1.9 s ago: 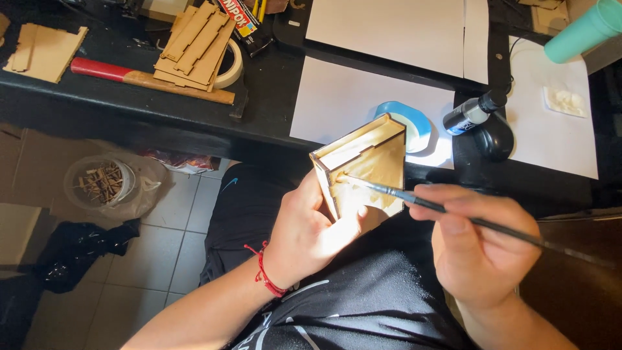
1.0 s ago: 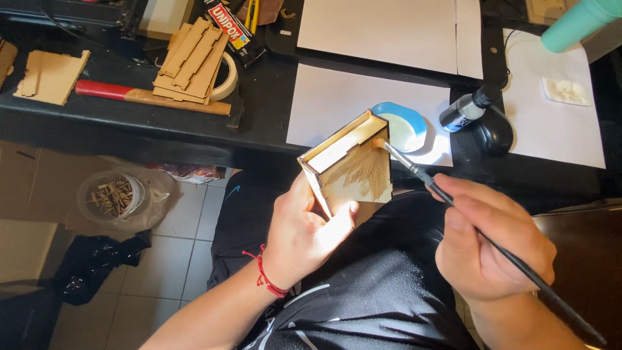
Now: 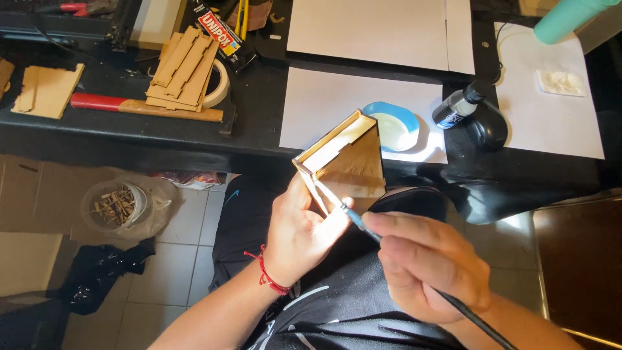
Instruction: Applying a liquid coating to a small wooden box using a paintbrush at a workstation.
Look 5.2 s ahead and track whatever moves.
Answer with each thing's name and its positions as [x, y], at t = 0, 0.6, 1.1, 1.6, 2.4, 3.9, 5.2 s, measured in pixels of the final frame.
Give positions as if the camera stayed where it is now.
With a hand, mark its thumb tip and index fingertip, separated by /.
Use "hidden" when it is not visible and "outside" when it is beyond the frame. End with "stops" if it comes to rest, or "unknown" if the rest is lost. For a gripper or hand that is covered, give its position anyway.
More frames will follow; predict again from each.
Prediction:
small wooden box: [343, 165] [339, 168] [340, 168] [335, 164] [338, 160] [349, 162] [349, 176]
black-handled paintbrush: [408, 268] [439, 211] [446, 250] [453, 234] [425, 249] [449, 240] [520, 212]
right hand: [390, 253]/[393, 237] [423, 215]/[426, 202] [412, 234]/[415, 224] [428, 219]/[428, 208] [400, 232]/[402, 224] [416, 234]/[421, 214] [507, 207]/[512, 190]

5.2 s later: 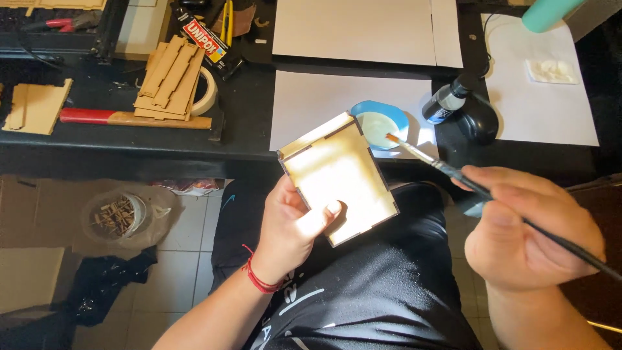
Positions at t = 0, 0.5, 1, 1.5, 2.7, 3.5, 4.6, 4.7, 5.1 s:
small wooden box: [336, 179] [338, 183] [338, 191] [296, 174] [309, 183] [311, 167] [319, 166] stops
black-handled paintbrush: [505, 207] [501, 179] [503, 255] [545, 169] [471, 132] [410, 242] [423, 226] [408, 239] [412, 249]
left hand: [335, 206]/[325, 169] [338, 215]/[327, 173] [338, 219]/[331, 178] [299, 199]/[285, 177] [312, 217]/[305, 187] [336, 226]/[311, 178] [342, 230]/[319, 186] stops
right hand: [492, 203]/[497, 185] [481, 172]/[482, 158] [455, 237]/[457, 227] [490, 161]/[491, 154] [477, 123]/[465, 128] [391, 235]/[393, 223] [401, 230]/[404, 217] [391, 240]/[392, 228] [397, 249]/[394, 237]

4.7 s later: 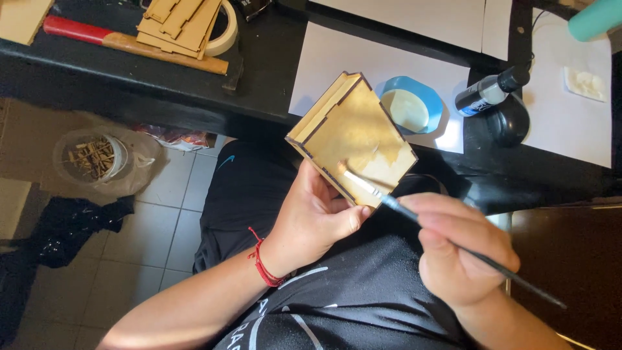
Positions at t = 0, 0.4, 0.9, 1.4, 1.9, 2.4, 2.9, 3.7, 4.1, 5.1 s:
small wooden box: [353, 139] [351, 140] [346, 137] [351, 138] [344, 134] [349, 138] [351, 139] [356, 151] [361, 163] [351, 151]
black-handled paintbrush: [445, 233] [445, 243] [493, 219] [493, 223] [466, 255] [471, 267] [507, 233] [550, 240] [557, 238] [553, 260]
left hand: [368, 212]/[344, 161] [368, 213]/[345, 160] [365, 210]/[341, 152] [369, 212]/[343, 155] [366, 209]/[338, 150] [368, 213]/[345, 156] [370, 214]/[345, 154] [365, 223]/[353, 154] [366, 230]/[360, 161] [353, 226]/[343, 157]
right hand: [427, 231]/[428, 218] [429, 241]/[427, 228] [472, 216]/[471, 201] [464, 219]/[464, 207] [440, 246]/[439, 235] [448, 254]/[446, 242] [467, 228]/[470, 216] [491, 226]/[490, 212] [498, 227]/[485, 211] [529, 262]/[524, 242]

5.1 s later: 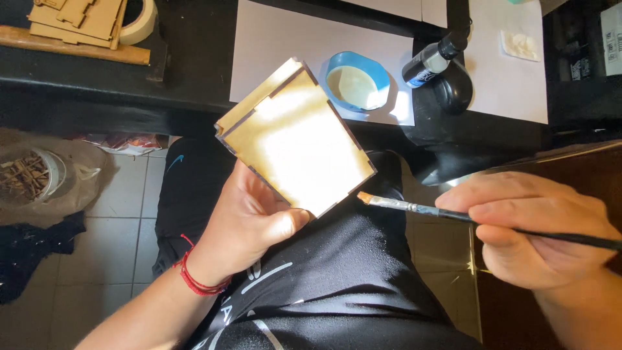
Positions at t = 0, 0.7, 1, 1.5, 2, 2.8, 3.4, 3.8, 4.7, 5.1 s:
small wooden box: [296, 139] [298, 136] [297, 138] [297, 137] [297, 140] [298, 142] [301, 144] [307, 148] [306, 133] [311, 134]
black-handled paintbrush: [496, 225] [466, 251] [468, 245] [455, 257] [420, 280] [478, 237] [441, 251] [455, 242] [461, 255] [467, 231]
left hand: [308, 217]/[289, 146] [323, 215]/[293, 153] [323, 217]/[292, 156] [324, 216]/[295, 160] [325, 217]/[306, 162] [326, 215]/[310, 162] [323, 215]/[319, 172] [327, 213]/[310, 161] [328, 217]/[299, 158] [329, 223]/[301, 161]
right hand: [475, 230]/[469, 210] [437, 247]/[447, 232] [443, 242]/[445, 224] [441, 243]/[434, 225] [408, 263]/[412, 247] [435, 230]/[441, 219] [414, 242]/[404, 226] [412, 225]/[406, 212] [430, 256]/[424, 236] [438, 240]/[434, 219]

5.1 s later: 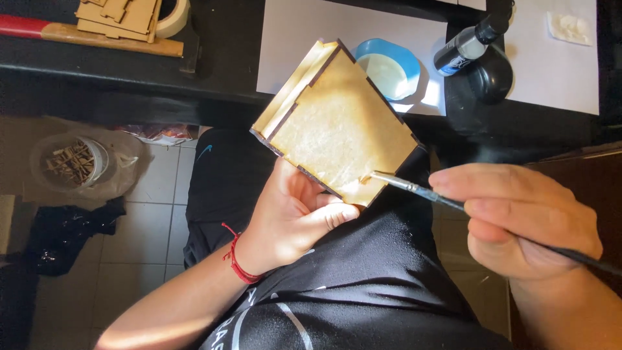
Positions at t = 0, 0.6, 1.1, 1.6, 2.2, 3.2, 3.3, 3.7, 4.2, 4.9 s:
small wooden box: [335, 123] [352, 143] [361, 157] [352, 152] [344, 137] [339, 132] [336, 130] [333, 133] [341, 138] [343, 140]
black-handled paintbrush: [501, 227] [496, 246] [479, 245] [478, 236] [488, 296] [551, 222] [518, 258] [458, 286] [435, 271] [478, 217]
left hand: [352, 213]/[325, 151] [356, 227]/[346, 155] [358, 238]/[361, 167] [336, 214]/[352, 160] [308, 186]/[327, 135] [308, 190]/[323, 141] [306, 187]/[322, 146] [310, 192]/[325, 153] [327, 192]/[342, 163] [332, 194]/[346, 163]
right hand: [467, 234]/[464, 212] [454, 248]/[453, 231] [426, 249]/[428, 231] [435, 242]/[434, 224] [435, 287]/[440, 259] [514, 231]/[522, 212] [481, 267]/[497, 242] [448, 278]/[464, 253] [432, 262]/[443, 235] [435, 234]/[438, 201]

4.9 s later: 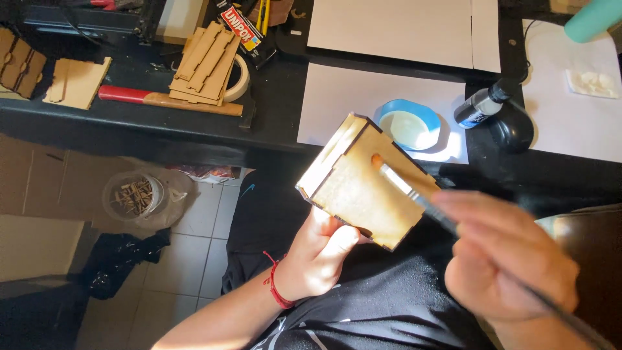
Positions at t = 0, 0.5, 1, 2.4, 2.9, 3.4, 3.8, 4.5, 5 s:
small wooden box: [367, 181] [363, 186] [367, 190] [301, 174] [289, 164] [324, 181] [324, 191] [313, 172] [343, 173]
black-handled paintbrush: [481, 248] [530, 261] [475, 308] hidden [563, 236] [570, 261] [542, 294] [549, 302] [513, 272]
left hand: [357, 226]/[370, 200] [344, 228]/[362, 213] [349, 227]/[363, 219] [259, 195]/[302, 166] [230, 185]/[300, 174] [259, 190]/[343, 164] [271, 207]/[349, 178] [329, 226]/[296, 143] [357, 228]/[320, 148]
right hand: [444, 262]/[446, 234] [486, 264]/[497, 243] [444, 296]/[464, 279] unknown

